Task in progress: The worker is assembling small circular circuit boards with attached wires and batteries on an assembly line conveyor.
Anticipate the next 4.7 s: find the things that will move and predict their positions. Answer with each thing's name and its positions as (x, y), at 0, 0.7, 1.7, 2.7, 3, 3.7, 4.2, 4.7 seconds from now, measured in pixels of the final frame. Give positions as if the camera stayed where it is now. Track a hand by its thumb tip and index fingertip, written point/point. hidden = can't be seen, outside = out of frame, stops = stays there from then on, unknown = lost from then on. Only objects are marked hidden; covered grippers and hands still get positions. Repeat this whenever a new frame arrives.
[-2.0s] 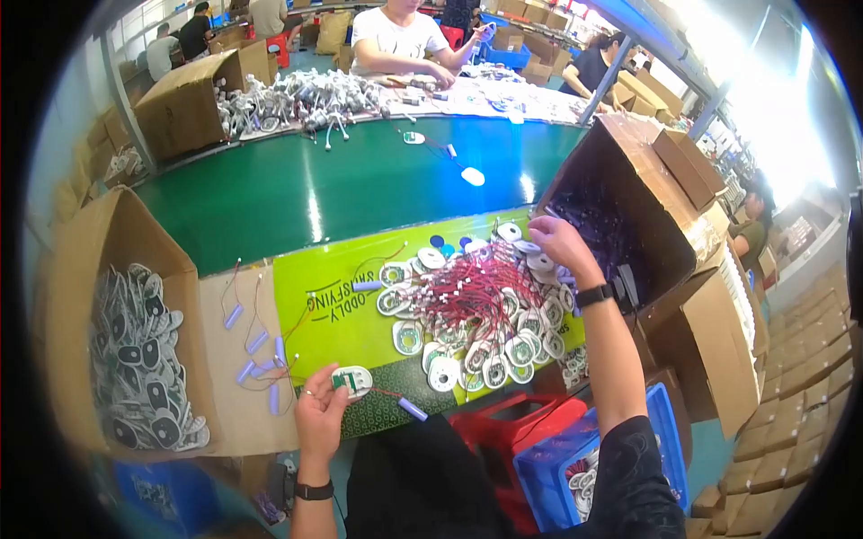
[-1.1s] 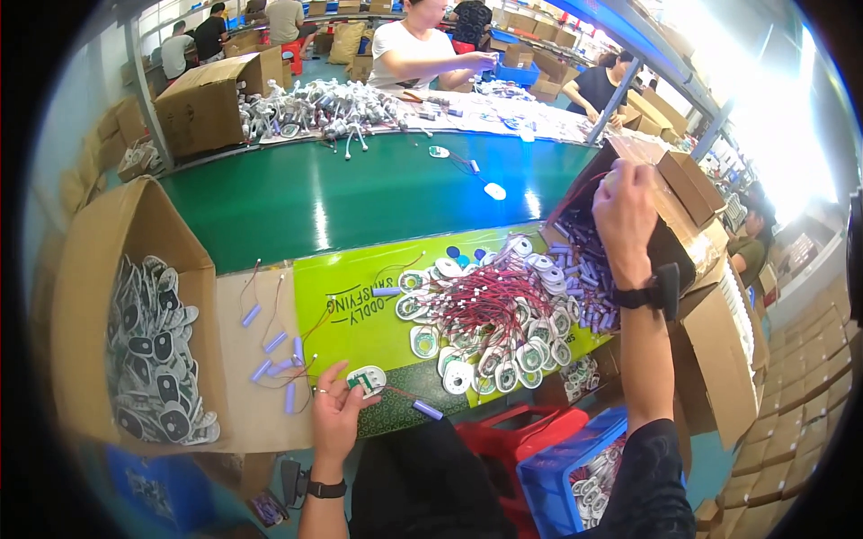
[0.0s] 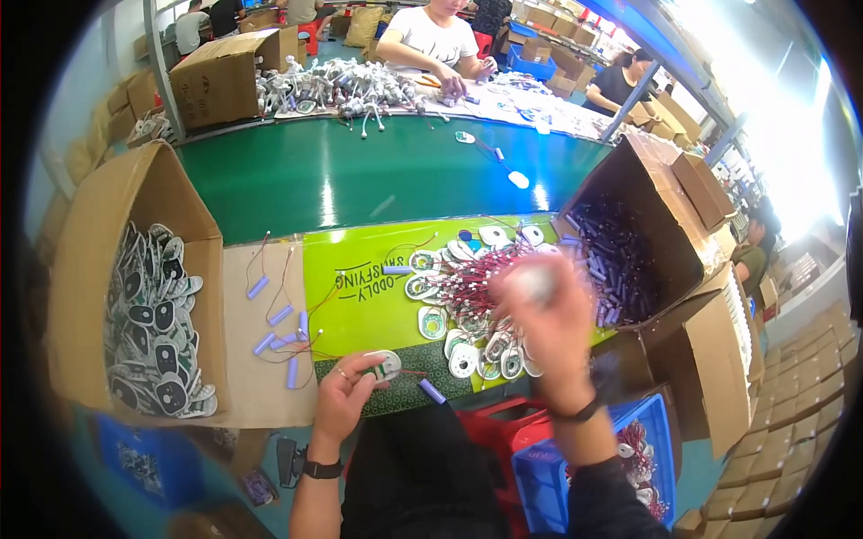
white oval circuit board with wired battery: (383, 365) (411, 382) (399, 373) (395, 381) (398, 367) (394, 365) (392, 365) (407, 362)
white LED ring with red wire: (534, 283) hidden hidden hidden hidden hidden hidden (431, 412)
left hand: (371, 374)/(383, 361) (405, 389)/(419, 387) (400, 387)/(402, 378) (397, 395)/(398, 386) (386, 374)/(389, 351) stops
right hand: (498, 282)/(515, 270) (443, 419)/(446, 396) (416, 389)/(416, 384) (409, 399)/(409, 393) (429, 373)/(430, 368) (407, 369)/(406, 365) (404, 364)/(403, 360) (415, 381)/(422, 345)

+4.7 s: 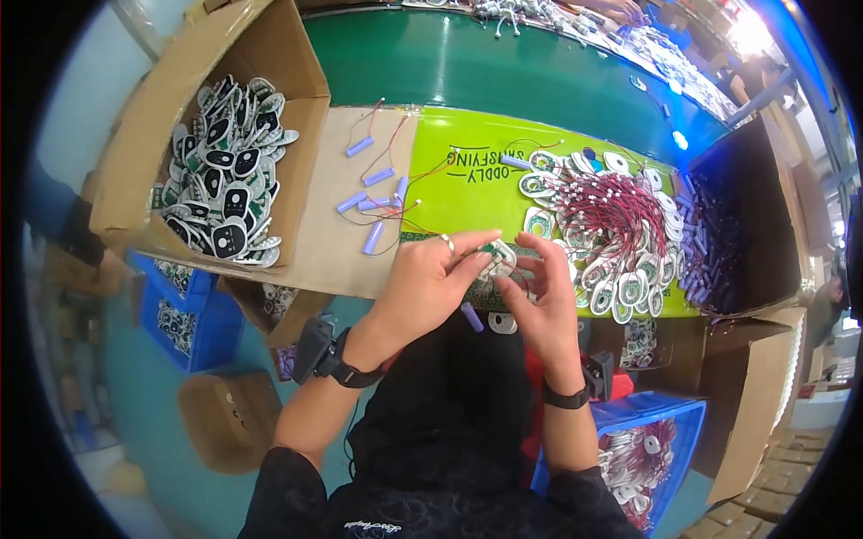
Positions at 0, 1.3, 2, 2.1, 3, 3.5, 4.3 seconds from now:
white oval circuit board with wired battery: (498, 257) (454, 65) (433, 51) (443, 43) (474, 9) stops
white LED ring with red wire: (502, 322) (500, 239) (481, 175) (479, 163) (481, 68) stops
purple battery with wire: (360, 146) (360, 146) (360, 146) (360, 146) (360, 146) (360, 146) (419, 185)
left hand: (479, 260)/(486, 237) (432, 59)/(434, 43) (425, 48)/(424, 38) (434, 39)/(433, 29) (417, 17)/(409, 16) (410, 76)/(402, 72) (436, 191)/(427, 180)
right hand: (501, 279)/(520, 242) (511, 229)/(485, 204) (484, 230)/(505, 202) (482, 251)/(490, 231) (471, 279)/(471, 254) (478, 266)/(475, 252) (489, 250)/(487, 236)

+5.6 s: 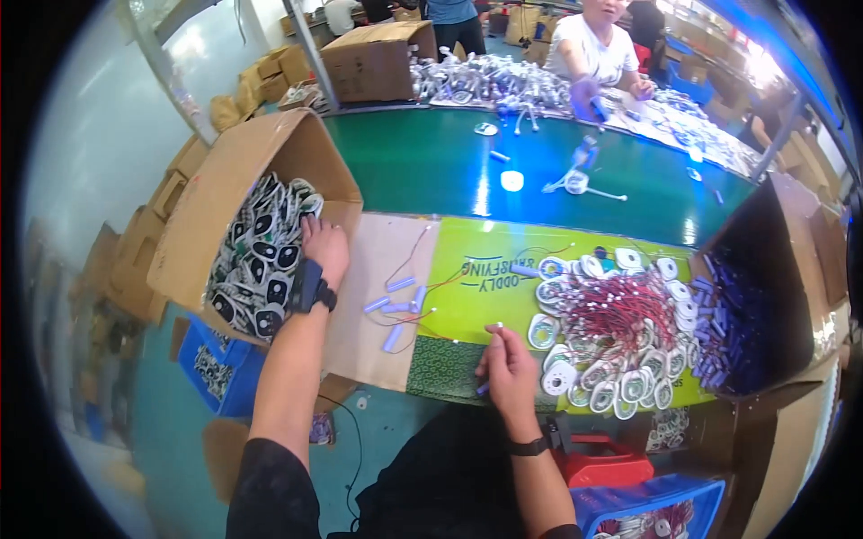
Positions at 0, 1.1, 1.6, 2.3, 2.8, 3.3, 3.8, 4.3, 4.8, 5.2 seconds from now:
circuit board with pump and tube: (593, 110) (592, 125) (618, 76) (483, 128) (471, 163) (451, 121) (454, 98) (457, 105) (453, 137) (454, 172)
purple battery with wire: hidden hidden hidden hidden hidden hidden (446, 208) (472, 209) (480, 264) (480, 274)
left hand: (338, 239)/(335, 236) (399, 310)/(384, 285) (388, 306)/(376, 284) (512, 141)/(503, 126) (452, 122)/(491, 131) (433, 84)/(503, 104) (425, 51)/(498, 95) (474, 87)/(493, 112) (477, 136)/(472, 144) (436, 134)/(485, 167)
right hand: (498, 337)/(492, 328) (592, 138)/(597, 128) (619, 87)/(623, 102) (507, 193)/(519, 151) (495, 210)/(502, 190) (491, 225)/(494, 216) (473, 210)/(467, 201) (457, 219)/(463, 176) (476, 185)/(468, 201) (470, 198)/(460, 215)

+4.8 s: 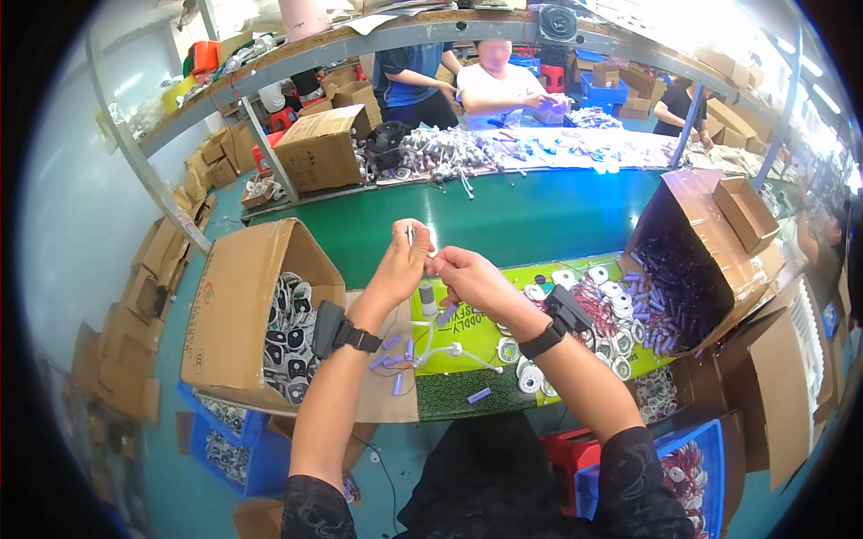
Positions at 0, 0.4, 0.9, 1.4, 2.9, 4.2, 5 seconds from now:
circuit board with pump and tube: (411, 239) (417, 260) (434, 286) (434, 285) (438, 305) (429, 298) (432, 299)
purple battery with wire: (446, 315) (448, 322) (450, 330) hidden hidden (690, 393) hidden
left hand: (425, 230)/(421, 231) (395, 231)/(433, 245) (407, 252)/(445, 272) (412, 259)/(442, 276) (413, 284)/(445, 290) (415, 275)/(441, 283) (405, 279)/(440, 286)
right hand: (431, 263)/(428, 274) (429, 272)/(425, 285) (446, 269)/(429, 275) (446, 273)/(432, 282) (453, 297)/(441, 306) (715, 396)/(708, 398) (482, 351)/(470, 343)

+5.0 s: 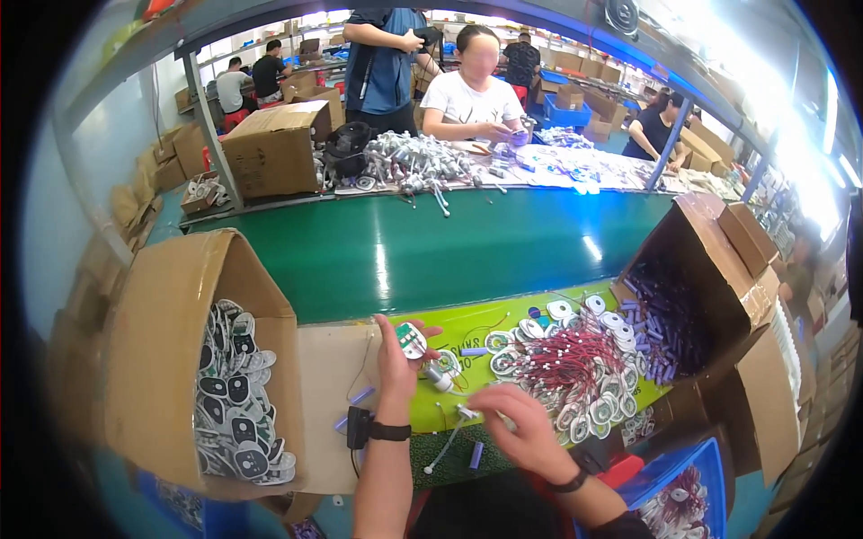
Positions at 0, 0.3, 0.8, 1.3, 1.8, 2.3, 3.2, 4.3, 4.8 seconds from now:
circuit board with pump and tube: (410, 341) (407, 345) (405, 340) (393, 334) (396, 340) (397, 338) (410, 333) (398, 342) (402, 342)
left hand: (376, 315)/(418, 324) (370, 324)/(414, 327) (365, 323)/(415, 323) (352, 321)/(399, 316) (352, 325)/(402, 319) (365, 321)/(407, 317) (374, 313)/(415, 314) (370, 317)/(401, 322) (373, 317)/(406, 323)
right hand: (490, 411)/(476, 404) (431, 330)/(426, 315) (426, 348)/(420, 342) (436, 342)/(432, 337) (429, 340)/(425, 354) (440, 339)/(439, 334) (507, 405)/(502, 399) (631, 313)/(629, 305) (655, 291)/(654, 289)

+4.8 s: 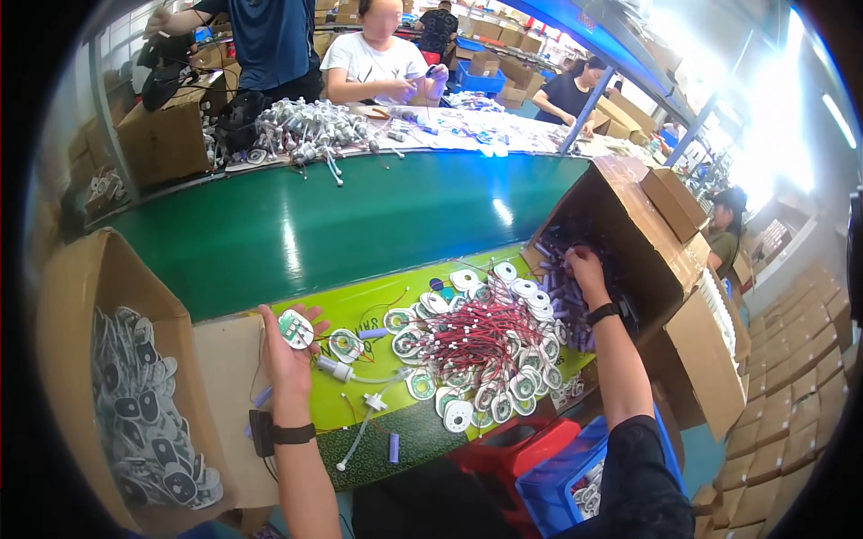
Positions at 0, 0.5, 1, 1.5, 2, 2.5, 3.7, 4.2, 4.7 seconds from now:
circuit board with pump and tube: (295, 329) (309, 332) (315, 331) (290, 333) (290, 338) (300, 333) (308, 319) stops
purple battery with wire: hidden (381, 341) (360, 337) (351, 346) (342, 356) (333, 365) hidden hidden hidden
left hand: (262, 305)/(298, 307) (294, 309)/(307, 301) (298, 311)/(319, 307) (289, 313)/(296, 318) (305, 322)/(308, 324) (310, 316)/(317, 315) (296, 309)/(303, 296) (298, 315)/(302, 306) (300, 317)/(303, 310)
right hand: (569, 254)/(568, 251) (386, 301)/(367, 308) (349, 299)/(335, 296) (321, 325)/(311, 331) (317, 328)/(311, 330) (328, 316)/(326, 323) (321, 345)/(322, 340) (329, 328)/(328, 324) (325, 327)/(326, 322)

